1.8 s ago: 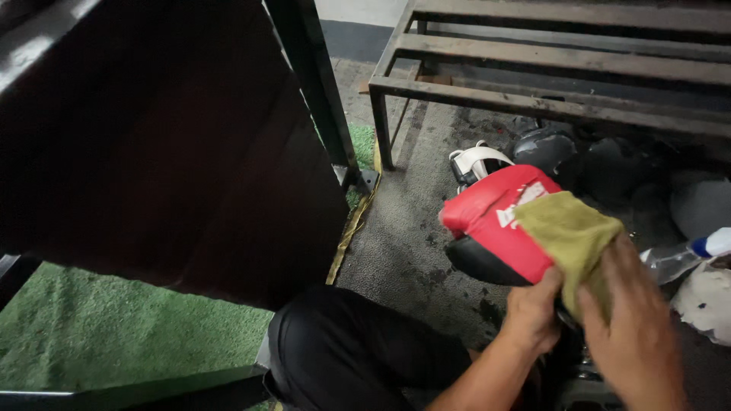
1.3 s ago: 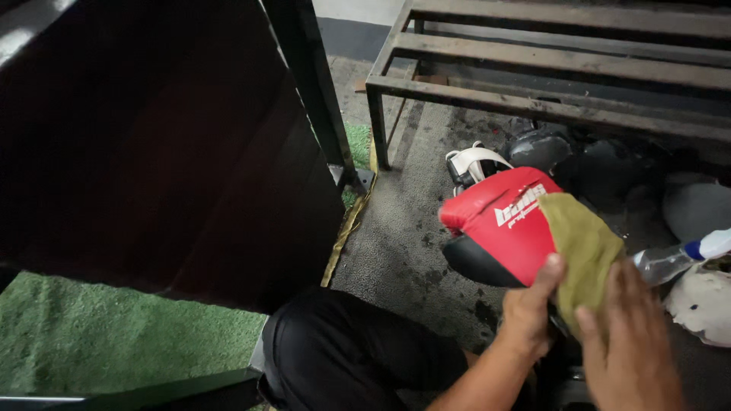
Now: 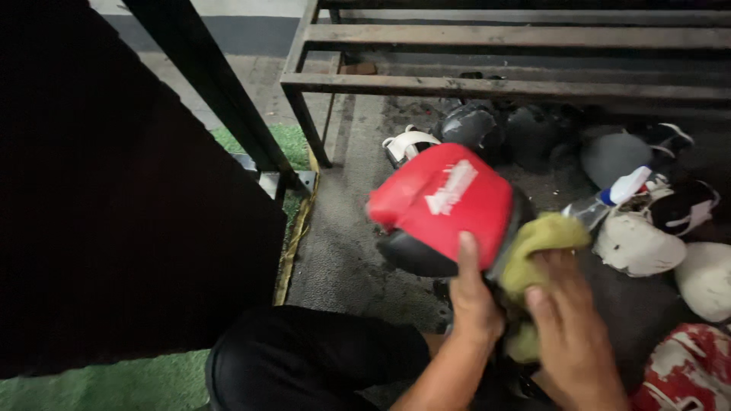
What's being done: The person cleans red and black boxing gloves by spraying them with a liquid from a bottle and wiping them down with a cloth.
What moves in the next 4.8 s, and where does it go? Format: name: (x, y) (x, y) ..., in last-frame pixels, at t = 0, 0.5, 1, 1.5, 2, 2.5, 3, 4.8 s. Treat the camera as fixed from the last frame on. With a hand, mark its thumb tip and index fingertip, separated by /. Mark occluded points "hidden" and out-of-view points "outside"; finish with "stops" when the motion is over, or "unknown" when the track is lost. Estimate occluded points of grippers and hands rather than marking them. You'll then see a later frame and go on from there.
red and black boxing glove: (463, 224) (529, 245) (418, 218) (521, 238) (462, 226) (492, 232) (463, 230) (466, 223)
yellow-green cloth: (535, 257) (612, 290) (491, 255) (603, 283) (559, 272) (581, 285) (555, 279) (522, 278)
left hand: (466, 246)/(485, 239) (545, 285)/(531, 251) (404, 238)/(432, 213) (532, 279)/(533, 245) (447, 251)/(469, 230) (457, 253)/(476, 229) (428, 249)/(476, 227) (458, 258)/(504, 260)
right hand: (539, 302)/(539, 262) (624, 314)/(633, 292) (496, 336)/(482, 289) (598, 310)/(598, 274) (568, 308)/(564, 281) (592, 313)/(600, 277) (569, 308)/(566, 276) (496, 331)/(497, 293)

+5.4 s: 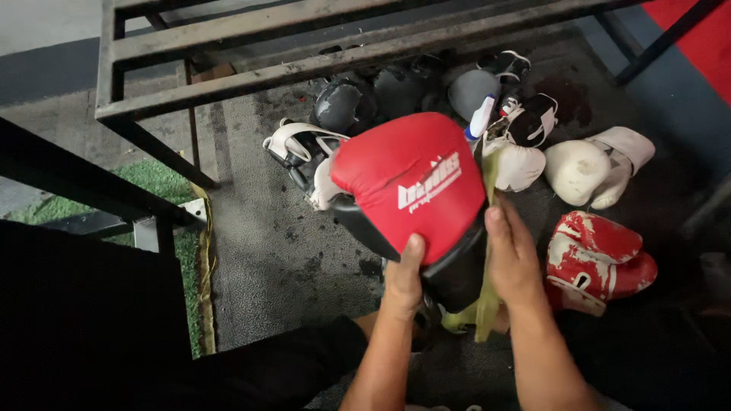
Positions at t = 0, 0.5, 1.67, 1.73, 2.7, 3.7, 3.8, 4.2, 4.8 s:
red and black boxing glove: (417, 205) (308, 216) (306, 220) (306, 219) (403, 178) (455, 233) (461, 236) (453, 233) (405, 251)
yellow-green cloth: (488, 257) (380, 229) (389, 227) (386, 226) (430, 230) (515, 254) (526, 243) (544, 201) (444, 243)
left hand: (422, 239)/(403, 217) (284, 219)/(304, 211) (281, 216)/(305, 202) (280, 224)/(309, 205) (447, 251)/(437, 238) (355, 232)/(396, 221) (364, 234)/(407, 241) (406, 231)/(418, 212) (409, 239)/(415, 227)
right hand: (489, 212)/(482, 193) (366, 288)/(364, 283) (398, 281)/(391, 284) (395, 276)/(385, 277) (427, 257)/(415, 237) (524, 204)/(508, 201) (529, 206)/(512, 205) (546, 207)/(531, 188) (467, 218)/(454, 184)

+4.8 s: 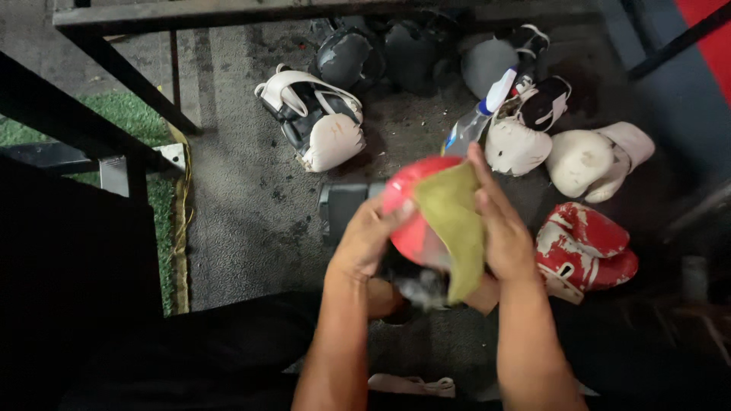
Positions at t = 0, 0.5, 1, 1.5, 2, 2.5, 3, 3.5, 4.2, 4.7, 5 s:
red and black boxing glove: (409, 223) (391, 214) (425, 238) (401, 232) (392, 242) (425, 225) (425, 225) (416, 226) (438, 217) (375, 156) (391, 175)
yellow-green cloth: (455, 219) (425, 196) (471, 226) (399, 171) (396, 189) (445, 207) (454, 210) (426, 187) (489, 216) (396, 179) (419, 179)
left hand: (416, 210)/(422, 199) (358, 177)/(385, 174) (424, 195)/(434, 220) (383, 192)/(399, 201) (363, 190)/(388, 193) (409, 182)/(426, 219) (407, 177)/(440, 216) (404, 182)/(426, 203) (428, 225)/(418, 201) (350, 163)/(361, 171) (373, 160)/(382, 169)
right hand: (486, 196)/(473, 157) (453, 210)/(450, 170) (477, 194)/(457, 174) (408, 224)/(391, 196) (393, 244)/(381, 230) (440, 193)/(442, 156) (463, 181)/(452, 193) (432, 202)/(428, 196) (500, 164)/(486, 176) (398, 239)/(382, 211) (436, 199)/(425, 157)

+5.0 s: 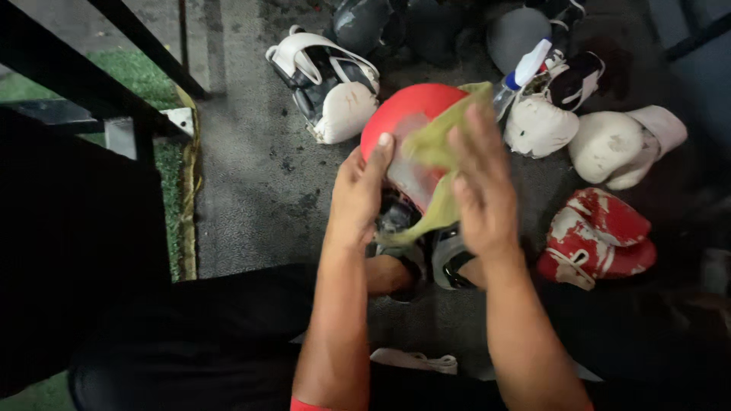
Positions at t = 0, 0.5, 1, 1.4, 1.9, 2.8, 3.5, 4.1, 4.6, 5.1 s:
red and black boxing glove: (411, 154) (416, 149) (441, 176) (461, 164) (385, 129) (426, 184) (426, 173) (410, 150) (374, 142) (406, 145)
yellow-green cloth: (443, 160) (458, 172) (504, 162) (488, 212) (424, 166) (427, 118) (426, 139) (402, 139) (405, 179) (456, 162)
left hand: (393, 138)/(401, 148) (368, 145)/(380, 154) (393, 148)/(412, 166) (448, 185)/(437, 165) (357, 145)/(386, 144) (410, 155)/(444, 146) (403, 148)/(448, 169) (376, 132)/(421, 132) (308, 141)/(359, 127) (336, 137)/(384, 138)
right hand: (460, 182)/(451, 137) (470, 186)/(485, 142) (518, 117)/(500, 92) (525, 136)/(514, 125) (415, 198)/(411, 191) (433, 134)/(430, 91) (422, 175)/(413, 125) (395, 191)/(392, 138) (414, 225)/(409, 175) (476, 164)/(485, 119)

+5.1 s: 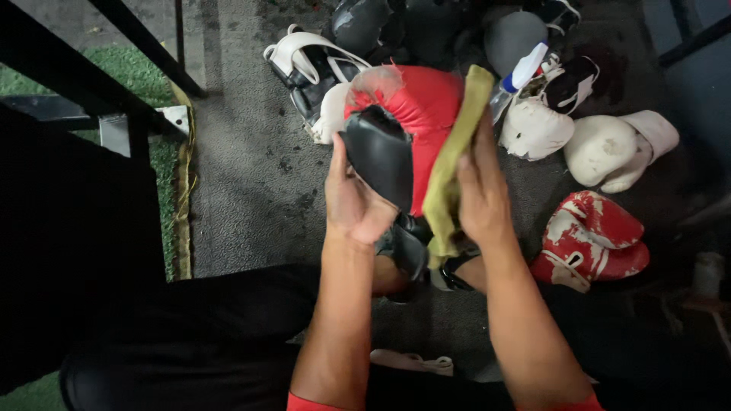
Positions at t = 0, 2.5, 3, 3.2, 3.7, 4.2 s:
red and black boxing glove: (405, 143) (389, 200) (397, 206) (401, 204) (378, 212) (376, 206)
yellow-green cloth: (455, 160) (438, 207) (540, 186) (632, 127) (437, 215) (433, 209)
left hand: (335, 133)/(383, 135) (371, 211)/(348, 142) (392, 168)/(355, 144) (389, 165)/(357, 153) (372, 183)/(354, 190) (364, 188)/(363, 190)
right hand: (475, 162)/(485, 118) (452, 227)/(465, 192) (527, 188)/(527, 181) (585, 187)/(577, 180) (439, 250)/(450, 216) (422, 203)/(423, 173)

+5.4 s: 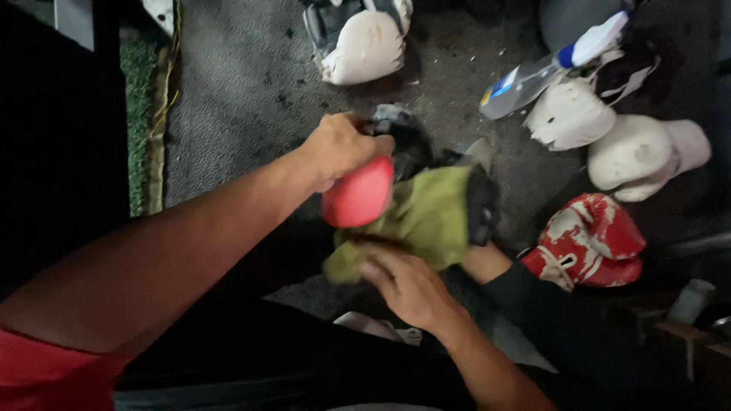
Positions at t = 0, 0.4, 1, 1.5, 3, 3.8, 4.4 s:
yellow-green cloth: (413, 219) (396, 227) (439, 195) (438, 216) (456, 183) (441, 188) (419, 193)
left hand: (399, 159)/(375, 158) (402, 148)/(379, 141) (400, 148)/(379, 142) (400, 147)/(379, 142) (381, 151)/(379, 134) (371, 145)/(377, 151) (387, 145)/(380, 135)
right hand: (360, 268)/(360, 259) (387, 238)/(411, 209) (431, 192)/(466, 162) (442, 240)/(438, 212) (438, 206)/(457, 172) (433, 216)/(427, 202) (411, 220)/(402, 210)

